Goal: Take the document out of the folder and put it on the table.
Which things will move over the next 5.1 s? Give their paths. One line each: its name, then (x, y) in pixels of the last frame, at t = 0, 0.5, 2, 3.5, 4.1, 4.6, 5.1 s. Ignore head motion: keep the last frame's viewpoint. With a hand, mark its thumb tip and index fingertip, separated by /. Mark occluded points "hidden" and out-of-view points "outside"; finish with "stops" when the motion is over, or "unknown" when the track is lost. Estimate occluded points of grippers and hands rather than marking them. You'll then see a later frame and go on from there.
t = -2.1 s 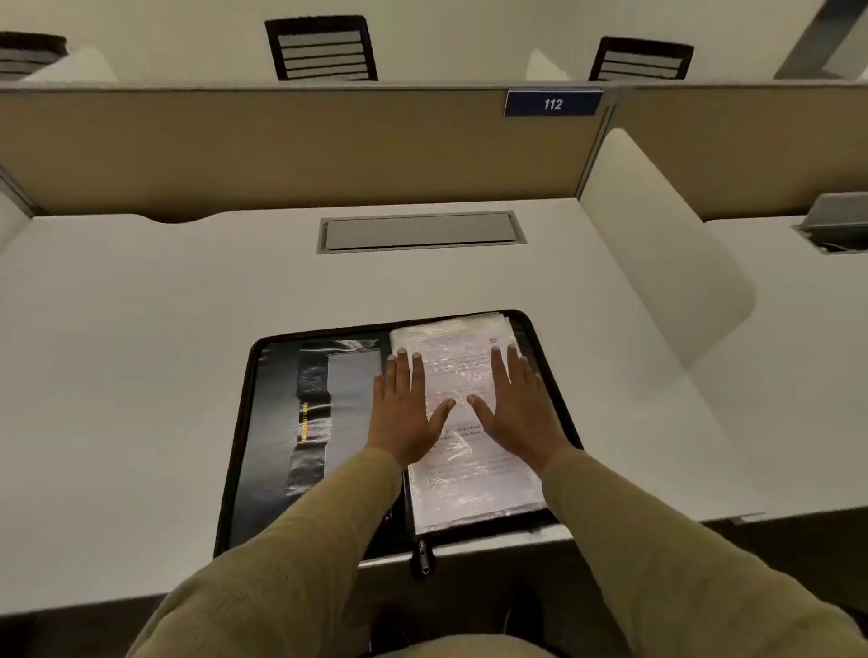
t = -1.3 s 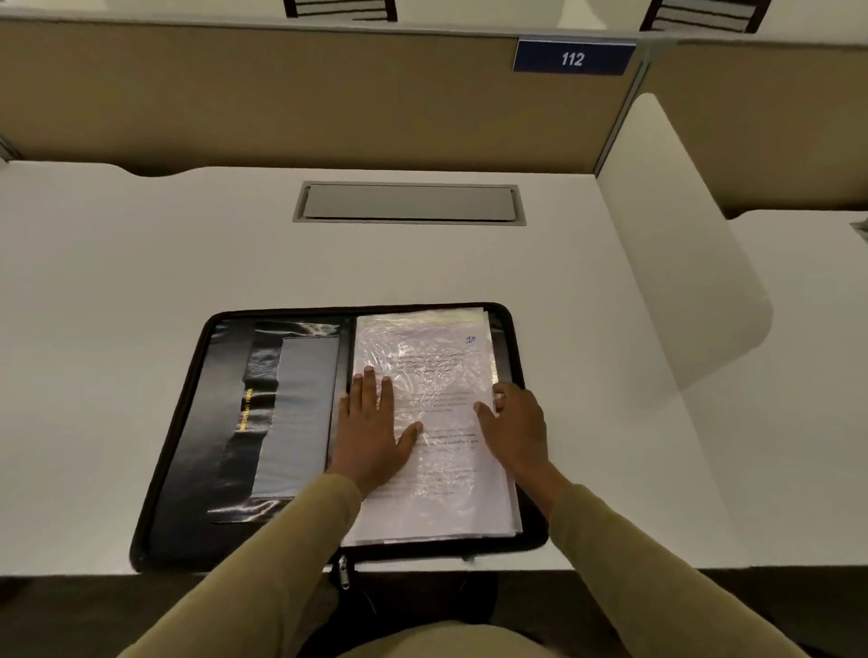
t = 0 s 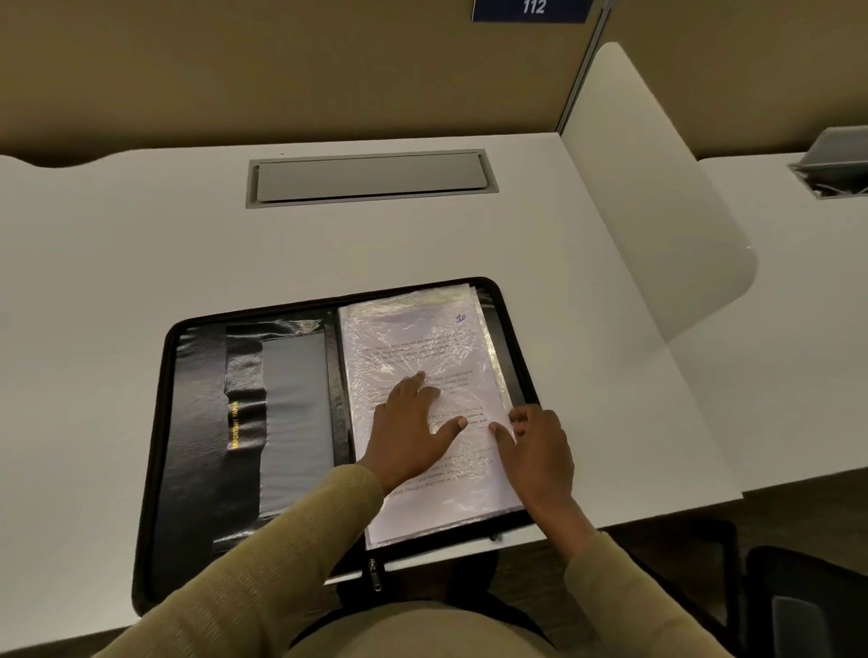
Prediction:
printed sheet marked 10: (429, 418) (424, 417) (387, 426) (383, 427) stops
clear plastic sleeve: (429, 414) (424, 413) (387, 422) (382, 423) stops
left hand: (462, 417)/(439, 386) (483, 388)/(452, 373) (408, 373)/(388, 340) (414, 351)/(392, 379) (416, 359)/(408, 363) (414, 365)/(398, 315) (430, 369)/(416, 383)
right hand: (491, 423)/(510, 416) (493, 417)/(495, 412) (495, 428)/(506, 431) (498, 428)/(507, 422) (455, 418)/(465, 402) (457, 432)/(468, 418) (473, 413)/(477, 416)

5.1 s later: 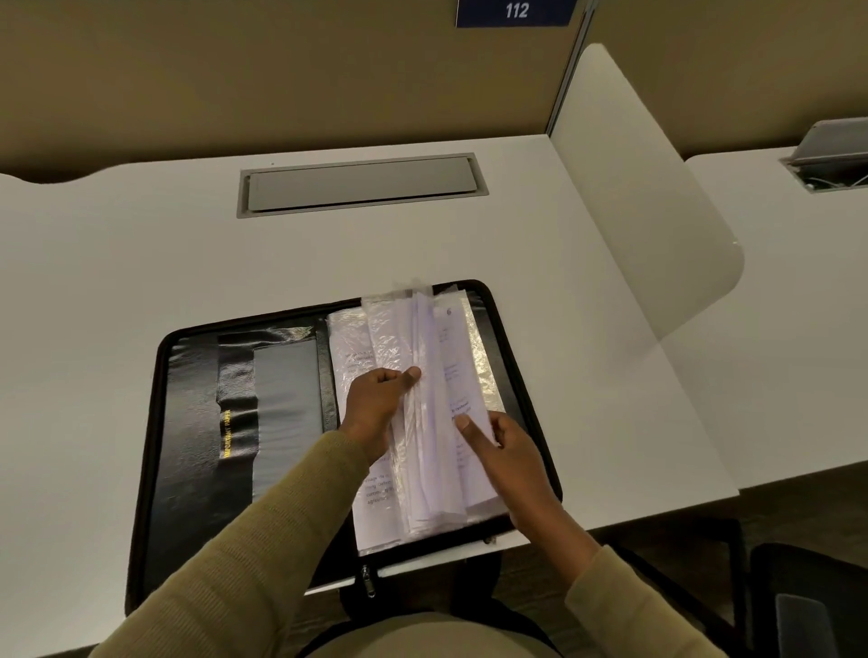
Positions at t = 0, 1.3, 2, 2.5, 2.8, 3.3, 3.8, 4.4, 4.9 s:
printed sheet marked 10: (372, 434) (371, 432) (424, 422) (424, 422) (424, 422) (424, 422) (425, 420) (409, 351) (379, 232)
clear plastic sleeve: (372, 430) (371, 428) (421, 418) stops
left hand: (420, 373)/(406, 387) (412, 368)/(408, 382) (414, 349)/(399, 302) (394, 305)/(387, 304) (385, 293)/(393, 300) (390, 282)/(398, 297) (400, 310)/(408, 313) (402, 262)/(400, 262) (334, 148)/(347, 152)
right hand: (462, 416)/(468, 418) (457, 424)/(485, 432) (485, 429)/(495, 405) (486, 425)/(498, 404) (482, 409)/(494, 389) (481, 398)/(487, 394) (484, 399)/(489, 400) (485, 403)/(491, 404) (485, 408)/(484, 406)

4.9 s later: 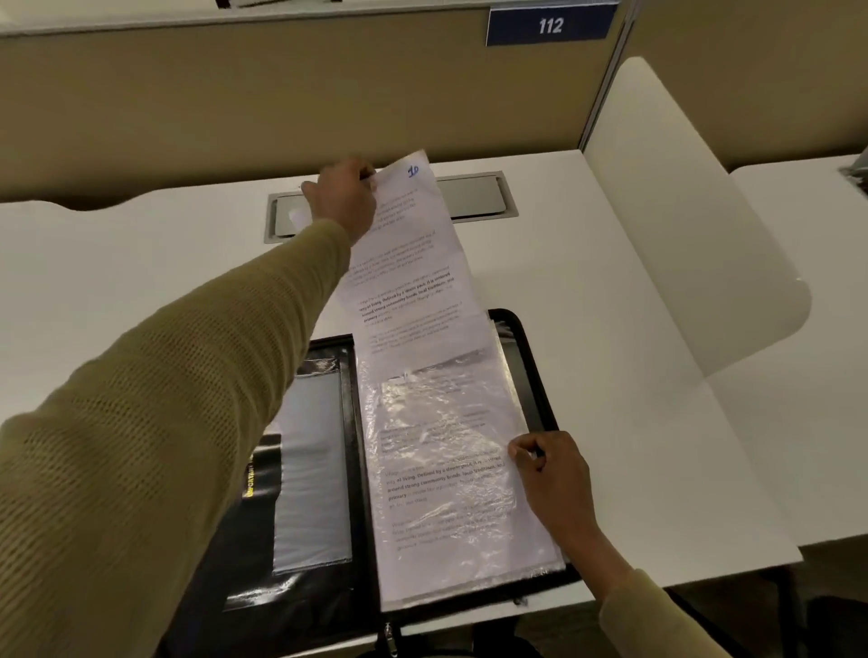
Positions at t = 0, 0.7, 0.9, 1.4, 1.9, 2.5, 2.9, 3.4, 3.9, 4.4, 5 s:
printed sheet marked 10: (404, 269) (189, 247) (116, 317) (57, 488) (83, 502) (52, 487) stops
clear plastic sleeve: (450, 461) (448, 455) (450, 455) (455, 446) (424, 465) (215, 505) (241, 508) (288, 496) stops
left hand: (360, 179)/(372, 182) (112, 128)/(127, 132) (55, 199)/(66, 191) (49, 374)/(62, 369) (70, 390)/(91, 386) (167, 309)/(231, 348) (211, 379)/(207, 381) (246, 358)/(237, 350) (409, 405)/(393, 389) (474, 398)/(475, 407) (467, 398)/(458, 403)
right hand: (514, 450)/(514, 450) (497, 439)/(507, 436) (490, 437)/(504, 433) (489, 448)/(513, 455) (458, 468)/(457, 475) (190, 530)/(190, 521) (238, 542)/(255, 494) (447, 487)/(489, 438) (497, 448)/(511, 423) (486, 448)/(492, 429) (476, 420)/(495, 390)

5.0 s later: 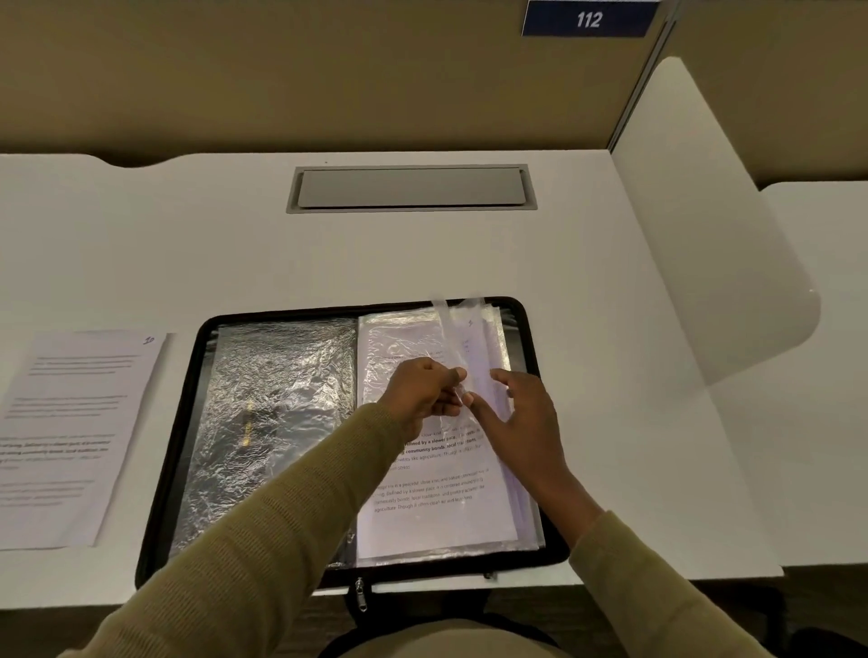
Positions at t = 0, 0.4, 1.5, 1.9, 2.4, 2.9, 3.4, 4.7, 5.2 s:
printed sheet with punched holes: (434, 437) (438, 435) (445, 434) (445, 434) (445, 434) (445, 434) (445, 433) (427, 316) (362, 170)
left hand: (462, 376)/(453, 380) (473, 378)/(465, 379) (449, 302)/(448, 304) (455, 309)/(445, 301) (444, 298)/(450, 303) (452, 292)/(456, 307) (450, 290)/(452, 300) (425, 235)/(429, 234) (301, 97)/(305, 98)
right hand: (468, 398)/(490, 372) (469, 357)/(469, 379) (471, 313)/(482, 318) (472, 311)/(478, 316) (476, 309)/(474, 315) (484, 303)/(471, 308) (487, 303)/(473, 305) (480, 355)/(486, 354) (469, 372)/(468, 365)

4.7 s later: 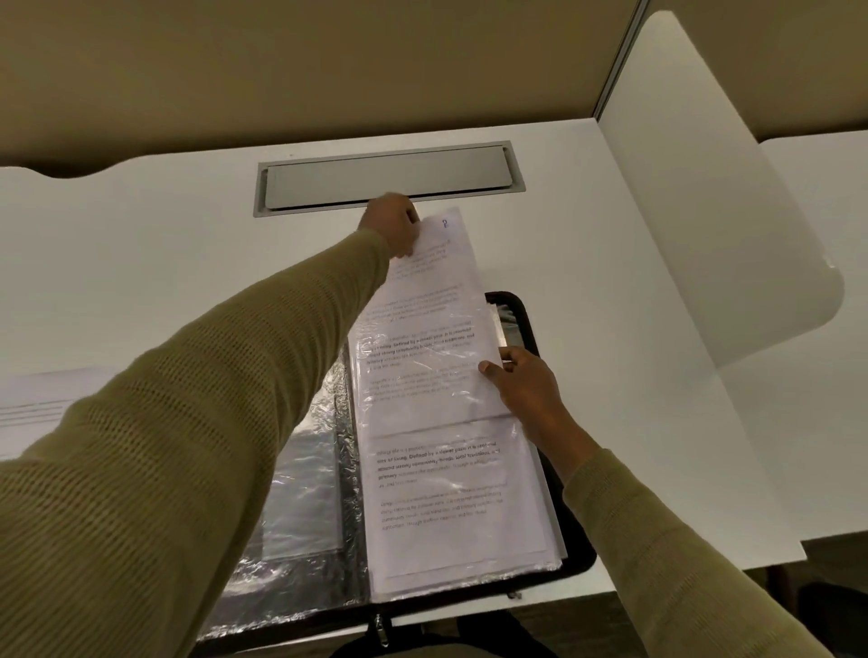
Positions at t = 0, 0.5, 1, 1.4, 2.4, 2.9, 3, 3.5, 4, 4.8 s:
printed sheet with punched holes: (420, 323) (332, 177) (99, 164) outside (40, 509) (21, 473) stops
clear plastic sleeve: (448, 448) (450, 440) (348, 435) (276, 478) (285, 481) stops
clear plastic sleeve: hidden hidden (432, 447) (432, 447) (432, 447) (432, 447) (432, 447) (442, 447) (448, 442) (453, 437)
left hand: (410, 233)/(413, 231) (252, 90)/(257, 92) outside outside (67, 382)/(74, 364) (248, 360)/(240, 339) (295, 366)/(291, 343) (401, 374)/(400, 343) (429, 328)/(427, 304) (408, 295)/(428, 295)
right hand: (481, 361)/(487, 357) (471, 381)/(469, 374) (298, 375)/(300, 386) (151, 439)/(187, 436) (257, 507)/(272, 454) (398, 462)/(433, 415) (427, 459)/(468, 412) (493, 413)/(513, 399) (504, 407)/(516, 413) (498, 391)/(500, 384)

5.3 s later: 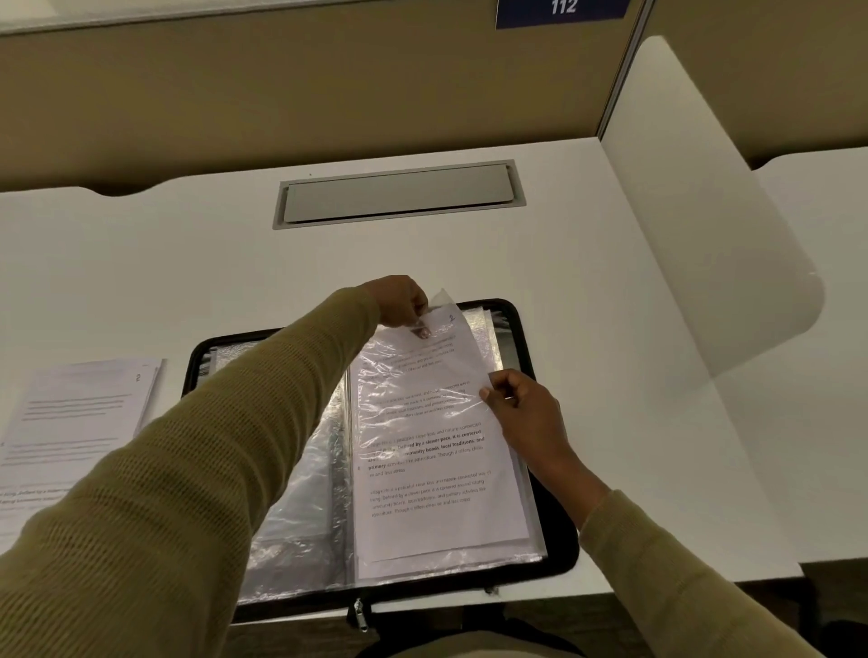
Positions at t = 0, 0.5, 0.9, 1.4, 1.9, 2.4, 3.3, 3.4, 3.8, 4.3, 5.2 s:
printed sheet with punched holes: (437, 431) (422, 364) (401, 268) (294, 182) (30, 191) outside (84, 521) (78, 526) (75, 526) (78, 490) (95, 430)
clear plastic sleeve: (439, 431) (439, 435) (438, 441) (429, 443) (324, 437) (252, 471) (260, 469) stops
left hand: (426, 331)/(421, 325) (415, 272)/(413, 273) (366, 179)/(370, 184) (212, 86)/(223, 92) outside outside (102, 418)/(118, 395) (107, 422)/(119, 393) (109, 473)/(134, 390) (113, 436)/(122, 366) (146, 347)/(119, 322)
right hand: (484, 389)/(485, 384) (478, 400)/(485, 397) (482, 411)/(478, 415) (438, 390)/(443, 403) (291, 389)/(303, 398) (188, 420)/(215, 423) (156, 490)/(175, 464) (152, 493)/(171, 465) (151, 507)/(167, 471) (165, 504)/(183, 466) (189, 483)/(202, 446)

